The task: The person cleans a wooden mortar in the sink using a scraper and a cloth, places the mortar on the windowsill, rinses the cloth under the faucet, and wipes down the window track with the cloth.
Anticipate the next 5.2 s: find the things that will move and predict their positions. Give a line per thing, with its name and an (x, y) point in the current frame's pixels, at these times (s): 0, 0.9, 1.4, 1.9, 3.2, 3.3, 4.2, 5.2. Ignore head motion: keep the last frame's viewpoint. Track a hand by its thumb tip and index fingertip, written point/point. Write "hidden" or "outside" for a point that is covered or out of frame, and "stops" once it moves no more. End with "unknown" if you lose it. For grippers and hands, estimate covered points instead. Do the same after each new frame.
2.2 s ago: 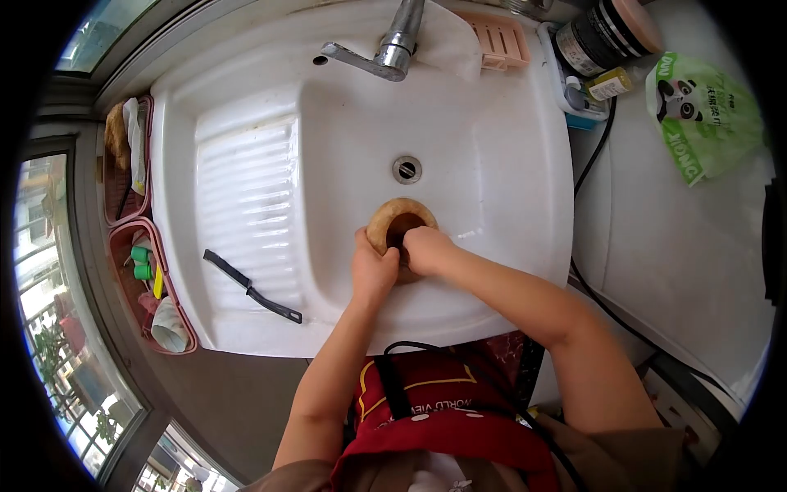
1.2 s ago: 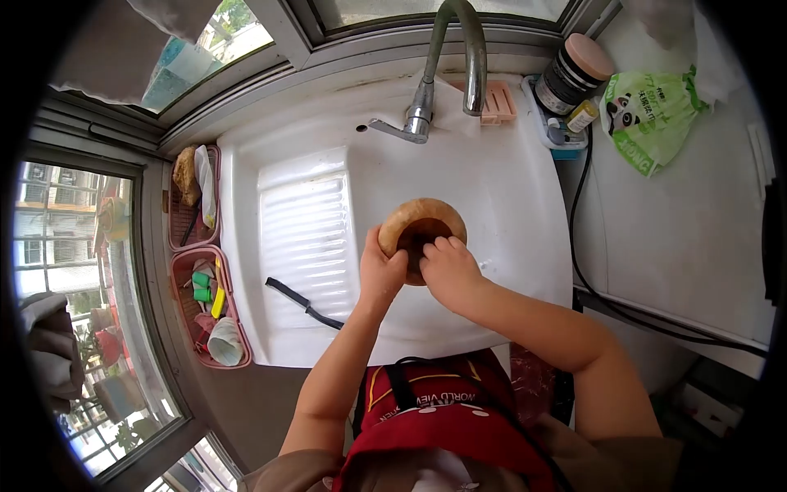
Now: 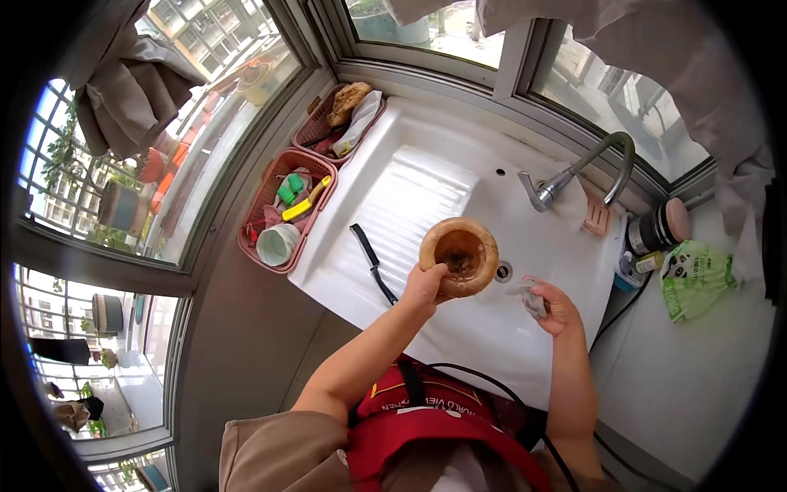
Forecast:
round wooden mortar: (459, 257) (405, 258) (392, 244) hidden (400, 259) (389, 260) (379, 258) (377, 258)
small grey-white cloth: (531, 298) hidden hidden (246, 248) (379, 260) (390, 260) hidden (376, 248)
left hand: (432, 268)/(429, 258) (394, 267)/(395, 259) (399, 252)/(406, 244) (404, 258)/(407, 254) (387, 266)/(391, 257) (377, 264)/(381, 258) (361, 265)/(347, 239) (359, 255)/(350, 237)
right hand: (524, 282)/(517, 275) (470, 223)/(481, 220) (258, 260)/(258, 255) (251, 247)/(252, 242) (401, 266)/(398, 265) (395, 258)/(394, 258) (383, 260)/(384, 260) (375, 252)/(376, 250)

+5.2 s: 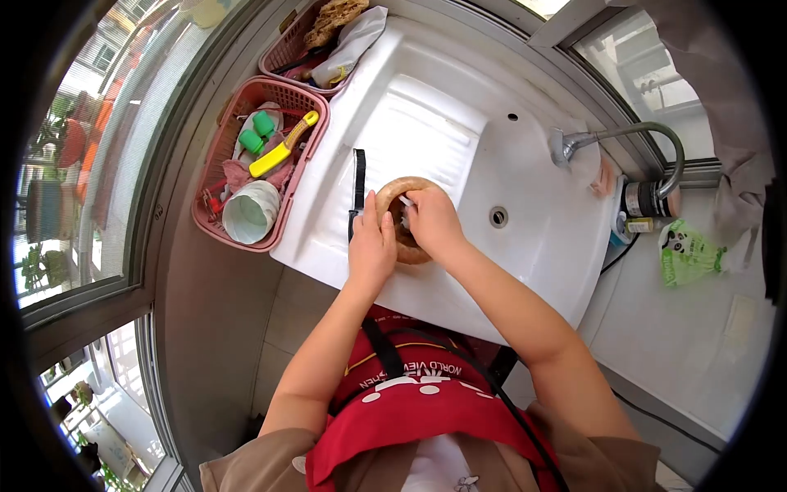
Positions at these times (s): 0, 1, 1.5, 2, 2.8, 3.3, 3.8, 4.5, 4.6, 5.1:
round wooden mortar: (409, 219) (404, 215) (402, 240) (400, 230) (398, 215) (400, 211) stops
small grey-white cloth: (406, 205) (348, 216) (310, 224) (349, 217) (401, 209) (395, 210) (397, 212) (393, 207) (392, 206) (397, 216)
left hand: (388, 216)/(370, 192) (379, 202)/(371, 184) (380, 210)/(369, 193) (394, 204)/(390, 192) (378, 207)/(363, 186) (378, 205)/(362, 185) (378, 204)/(362, 183) (379, 205)/(363, 184) (376, 203)/(359, 183) (370, 196)/(357, 180)
right hand: (406, 211)/(404, 208) (411, 225)/(409, 229) (315, 223)/(304, 207) (254, 222)/(251, 220) (410, 215)/(409, 200) (406, 215)/(406, 217) (407, 215)/(406, 215) (403, 205)/(402, 202) (397, 202)/(394, 193) (398, 227)/(391, 226)

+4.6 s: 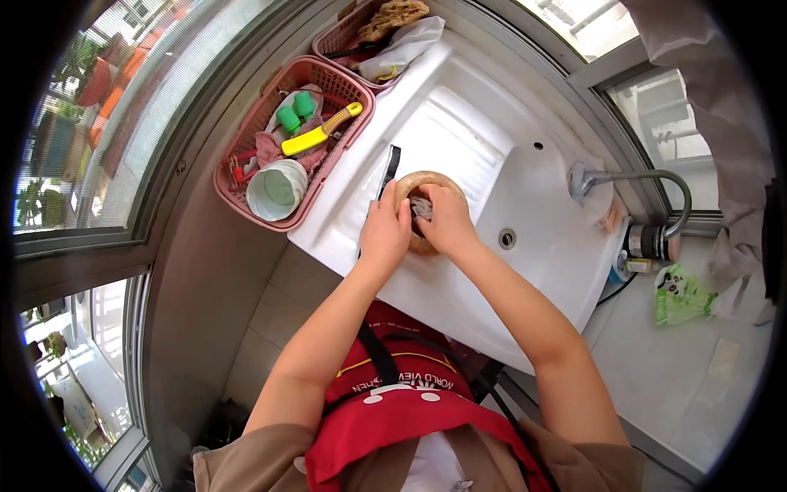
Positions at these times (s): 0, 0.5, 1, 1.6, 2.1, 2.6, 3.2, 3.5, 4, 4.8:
round wooden mortar: (429, 212) (429, 211) (431, 211) (437, 222) (453, 233) (488, 232) (533, 250) (549, 266) (542, 267) (526, 273)
small grey-white cloth: (421, 209) (424, 220) (427, 231) (442, 226) hidden hidden hidden hidden hidden (536, 276)
left hand: (407, 203)/(393, 181) (403, 196)/(390, 179) (407, 202)/(394, 176) (418, 209)/(429, 175) (444, 207)/(460, 183) (474, 213)/(493, 191) (534, 233)/(551, 221) (545, 251)/(560, 236) (537, 249)/(551, 237) (538, 252)/(517, 254)
right hand: (426, 206)/(425, 197) (423, 231)/(415, 229) (439, 239)/(427, 243) (462, 247)/(451, 244) (478, 233)/(461, 219) (459, 258)/(457, 245) (520, 268)/(519, 257) (537, 272)/(532, 263) (520, 282)/(515, 278) (543, 299)/(541, 299)

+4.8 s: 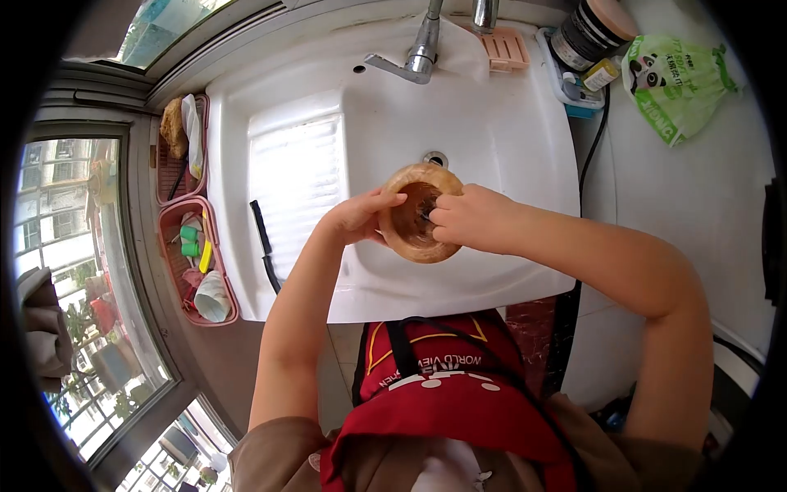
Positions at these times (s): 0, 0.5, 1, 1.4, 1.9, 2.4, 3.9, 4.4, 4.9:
round wooden mortar: (422, 213) (423, 179) (429, 207) (430, 193) (417, 178) (418, 179) (412, 177) (418, 182) (418, 182)
small grey-white cloth: (428, 212) (427, 217) (427, 221) (427, 205) (427, 187) (425, 188) (407, 182) (419, 183) (422, 178)
left hand: (402, 190)/(408, 196) (411, 179)/(411, 182) (418, 221)/(424, 211) (421, 209)/(422, 199) (408, 198)/(411, 187) (408, 197)/(409, 184) (407, 196)/(411, 191) (417, 201)/(417, 191) (413, 197)/(417, 190)
right hand: (460, 229)/(455, 231) (422, 228)/(416, 212) (444, 227)/(445, 223) (433, 209)/(431, 204) (438, 174)/(439, 139) (423, 161)/(440, 152) (416, 190)/(417, 189) (430, 178)/(429, 181) (430, 179)/(431, 180)

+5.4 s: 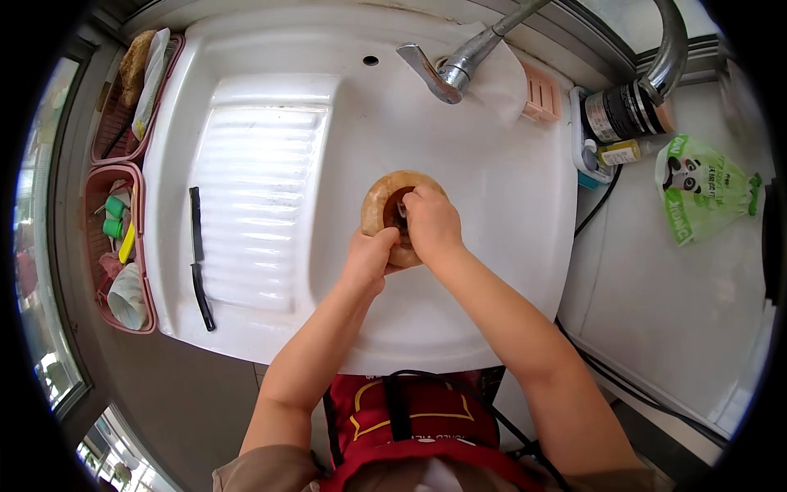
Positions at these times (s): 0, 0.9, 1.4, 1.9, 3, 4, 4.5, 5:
round wooden mortar: (403, 216) (404, 212) (408, 203) (409, 212) (397, 193) (409, 210) (401, 205) (401, 200)
small grey-white cloth: (402, 210) (404, 206) (411, 219) (418, 231) hidden hidden hidden hidden
left hand: (397, 235)/(401, 225) (395, 233)/(394, 215) (392, 225)/(403, 217) (396, 231)/(398, 216) (391, 221)/(391, 204) (393, 233)/(393, 207) (392, 231)/(397, 206) (391, 228)/(395, 199)
right hand: (409, 215)/(406, 213) (412, 206)/(410, 203) (394, 197)/(390, 193) (445, 220)/(445, 217) (437, 200)/(434, 186) (406, 235)/(404, 228) (402, 221)/(400, 216) (384, 205)/(379, 203)

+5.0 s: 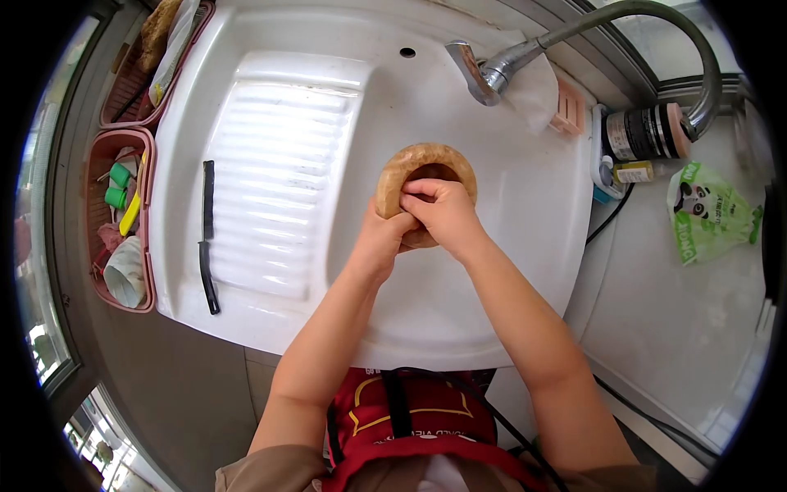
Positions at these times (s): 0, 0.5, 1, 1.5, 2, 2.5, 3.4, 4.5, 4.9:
round wooden mortar: (425, 193) (434, 216) (428, 210) (432, 201) (428, 200) (423, 207) (422, 219) (423, 214) (420, 211)
small grey-white cloth: hidden hidden hidden (434, 221) (431, 217) hidden hidden hidden (493, 215)
left hand: (414, 219)/(419, 191) (422, 231)/(422, 208) (409, 224)/(402, 199) (411, 220)/(411, 194) (409, 217)/(403, 191) (414, 220)/(408, 206) (408, 224)/(400, 211) (411, 203)/(401, 196) (403, 214)/(402, 208)
right hand: (409, 196)/(404, 194) (450, 222)/(446, 220) (423, 239)/(424, 241) (456, 194)/(503, 151) (450, 186)/(475, 158) (431, 209)/(426, 204) (445, 225)/(441, 217) (436, 216)/(435, 212) (507, 205)/(489, 205)

